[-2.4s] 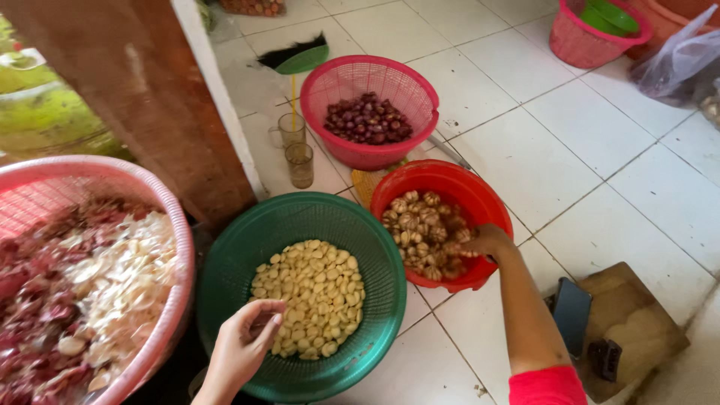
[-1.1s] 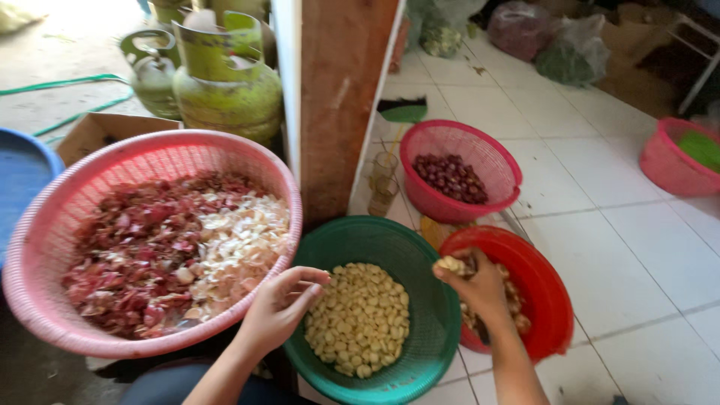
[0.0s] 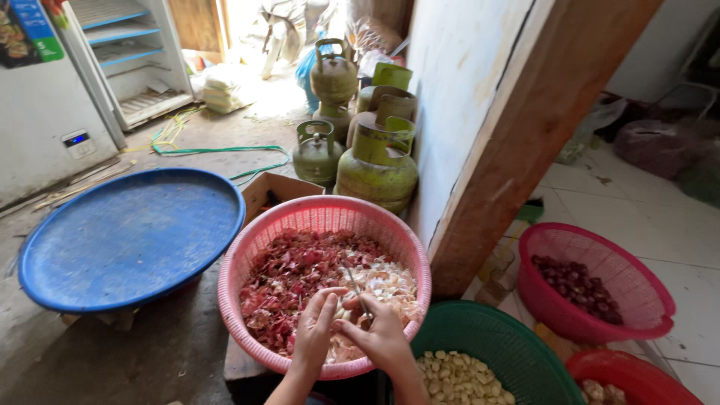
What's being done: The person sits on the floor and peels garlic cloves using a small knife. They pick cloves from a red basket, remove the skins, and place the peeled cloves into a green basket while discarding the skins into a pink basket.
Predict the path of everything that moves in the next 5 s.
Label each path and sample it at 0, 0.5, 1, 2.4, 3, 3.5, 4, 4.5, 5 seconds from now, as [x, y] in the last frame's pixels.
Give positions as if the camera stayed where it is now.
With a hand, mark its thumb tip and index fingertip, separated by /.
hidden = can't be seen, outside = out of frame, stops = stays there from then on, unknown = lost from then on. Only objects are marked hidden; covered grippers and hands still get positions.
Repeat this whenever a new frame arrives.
small knife with dark brown handle: [361, 298] [370, 298] [385, 297] [365, 313] [404, 352] [425, 345] [372, 318] [369, 321] [384, 331]
bunch of garlic cloves: [348, 305] [333, 315] [344, 309] [342, 322] [342, 329] [344, 319] [339, 312] [335, 313] [342, 321]
left hand: [332, 297]/[345, 291] [323, 296]/[336, 304] [349, 304]/[356, 290] [352, 310]/[357, 304] [342, 309]/[354, 304] [359, 316]/[362, 304] [358, 307]/[357, 301] [355, 306]/[353, 300] [351, 300]/[356, 296]
right hand: [338, 322]/[347, 310] [352, 299]/[345, 300] [355, 304]/[359, 295] [369, 324]/[365, 308] [382, 324]/[365, 313] [402, 298]/[388, 285] [378, 326]/[367, 297] [372, 321]/[360, 299] [386, 321]/[370, 301]

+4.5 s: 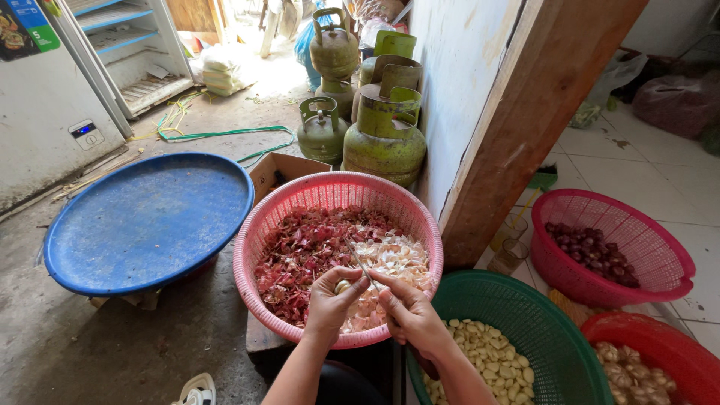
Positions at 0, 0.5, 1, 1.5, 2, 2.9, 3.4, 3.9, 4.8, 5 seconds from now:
small knife with dark brown handle: [379, 295] [394, 304] [405, 299] [396, 294] [412, 258] [397, 274] [388, 276] [406, 287] [386, 285] [384, 286]
bunch of garlic cloves: [345, 288] [352, 296] [351, 288] [354, 289] [355, 296] [372, 293] [370, 286] [370, 288] [360, 302] [360, 302]
left hand: [365, 281]/[363, 275] [360, 276]/[366, 271] [368, 281]/[370, 271] [370, 282]/[374, 274] [377, 288]/[378, 280] [355, 272]/[379, 270] [365, 274]/[370, 270] [358, 275]/[364, 269] [362, 273]/[370, 262] [362, 274]/[367, 269]
right hand: [382, 294]/[369, 274] [396, 293]/[379, 276] [404, 285]/[389, 267] [397, 288]/[382, 269] [413, 271]/[414, 267] [384, 302]/[387, 287] [373, 304]/[380, 292] [384, 278]/[381, 284] [390, 299]/[380, 263] [387, 297]/[377, 262]

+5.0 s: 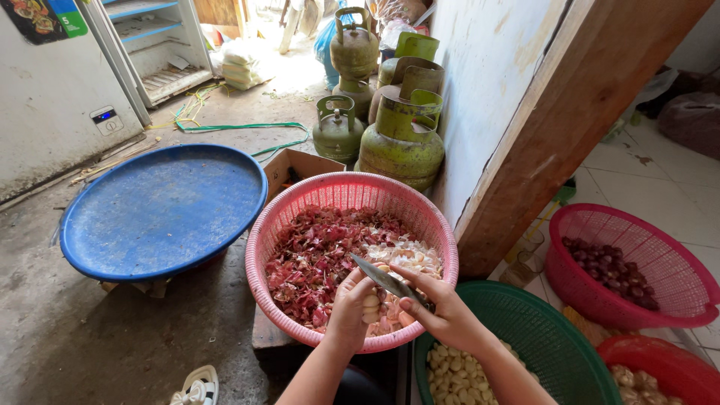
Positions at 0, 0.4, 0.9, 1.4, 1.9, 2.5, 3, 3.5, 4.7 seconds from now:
small knife with dark brown handle: [398, 288] [393, 283] [404, 287] [422, 299] [410, 273] [396, 296] [397, 299] [412, 310] [429, 299]
bunch of garlic cloves: [371, 303] [372, 305] [377, 302] [377, 302] [369, 289] [362, 291] [361, 291] [369, 301] [383, 308]
left hand: [374, 274]/[380, 269] [377, 279]/[382, 276] [381, 282]/[388, 275] [391, 283]/[392, 279] [391, 286]/[390, 273] [384, 283]/[382, 275] [384, 281]/[382, 275] [376, 278]/[382, 272] [397, 301]/[397, 304]
right hand: [401, 300]/[392, 263] [396, 297]/[392, 270] [405, 289]/[400, 282] [416, 285]/[408, 283] [418, 287]/[417, 255] [400, 303]/[390, 278] [400, 301]/[388, 278] [413, 296]/[393, 285] [407, 310]/[407, 295]

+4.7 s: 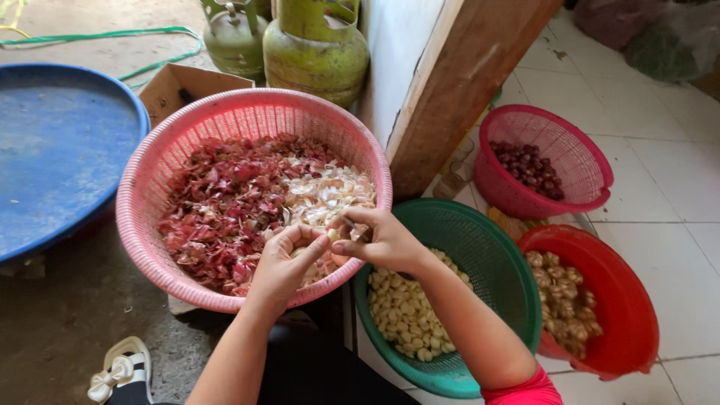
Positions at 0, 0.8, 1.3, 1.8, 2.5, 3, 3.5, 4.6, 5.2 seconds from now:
small knife with dark brown handle: [358, 233] [351, 244] [334, 242] [342, 234] [323, 246] [331, 240] [347, 253] [334, 253] [330, 244]
bunch of garlic cloves: [308, 250] [314, 245] [295, 246] [301, 242] [299, 259] [300, 247] [307, 257] [281, 240] [282, 240]
left hand: [324, 240]/[325, 241] [303, 230]/[318, 224] [290, 226]/[296, 220] [314, 236]/[318, 231] [310, 233]/[320, 233] [315, 234]/[323, 229] [317, 227]/[318, 234] [311, 231]/[308, 221] [310, 227]/[306, 218]
right hand: [335, 249]/[333, 232] [338, 275]/[342, 255] [312, 244]/[310, 242] [323, 249]/[328, 233] [330, 261]/[318, 223] [335, 244]/[328, 236] [357, 245]/[342, 237] [332, 247]/[313, 216] [331, 243]/[312, 218]

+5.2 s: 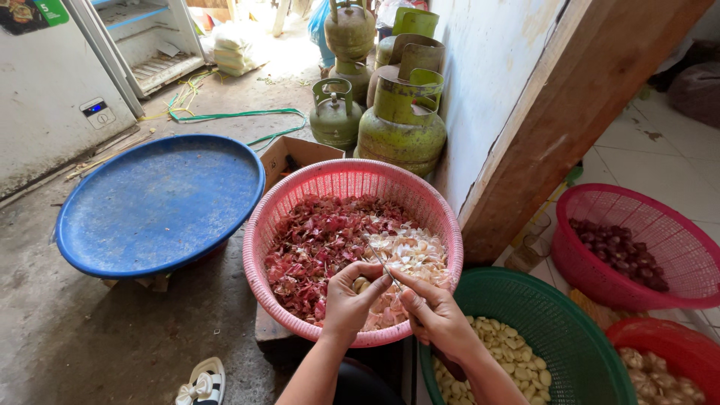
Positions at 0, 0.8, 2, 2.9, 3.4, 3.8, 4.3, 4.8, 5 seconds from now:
small knife with dark brown handle: [405, 295] [425, 297] [440, 282] [414, 281] [414, 281] [392, 296] [390, 295] [414, 306] [413, 308]
bunch of garlic cloves: [363, 286] [370, 284] [395, 299] [352, 299] [365, 296] [368, 300] [370, 302] [383, 305] [381, 304]
left hand: [388, 277]/[385, 270] [386, 276]/[389, 268] [377, 273]/[402, 275] [337, 274]/[354, 276] [372, 294]/[374, 286] [382, 287]/[384, 276] [381, 291]/[387, 287] [381, 287]/[392, 286] [384, 288]/[387, 291]
right hand: [407, 293]/[392, 270] [430, 284]/[409, 267] [424, 301]/[425, 292] [386, 290]/[389, 271] [400, 298]/[402, 269] [405, 313]/[396, 275] [400, 311]/[394, 286] [423, 299]/[413, 298] [421, 302]/[412, 304]

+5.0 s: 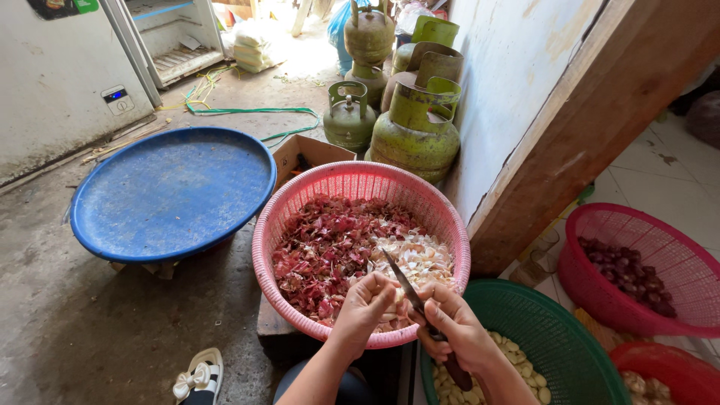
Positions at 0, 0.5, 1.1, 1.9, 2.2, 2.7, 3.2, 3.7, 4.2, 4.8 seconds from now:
small knife with dark brown handle: [421, 309] [451, 317] [397, 291] [424, 312] [429, 313] [485, 330] [439, 260] [406, 277] [411, 281] [451, 287]
bunch of garlic cloves: [389, 304] [381, 300] [366, 293] [378, 296] [384, 297] [395, 319] [413, 315] [386, 289] [386, 287] [390, 297]
left hand: [393, 288]/[396, 291] [397, 294]/[403, 280] [391, 287]/[390, 278] [397, 293]/[398, 282] [395, 289]/[402, 281] [426, 317]/[428, 307] [404, 291]/[424, 293] [373, 283]/[388, 270] [377, 277]/[384, 274] [402, 291]/[402, 284]
right hand: [429, 303]/[420, 305] [442, 282]/[431, 263] [404, 304]/[394, 280] [432, 302]/[410, 287] [439, 298]/[416, 297] [447, 275]/[431, 264] [437, 285]/[444, 280] [383, 310]/[399, 288] [396, 299]/[394, 277] [415, 295]/[418, 279]

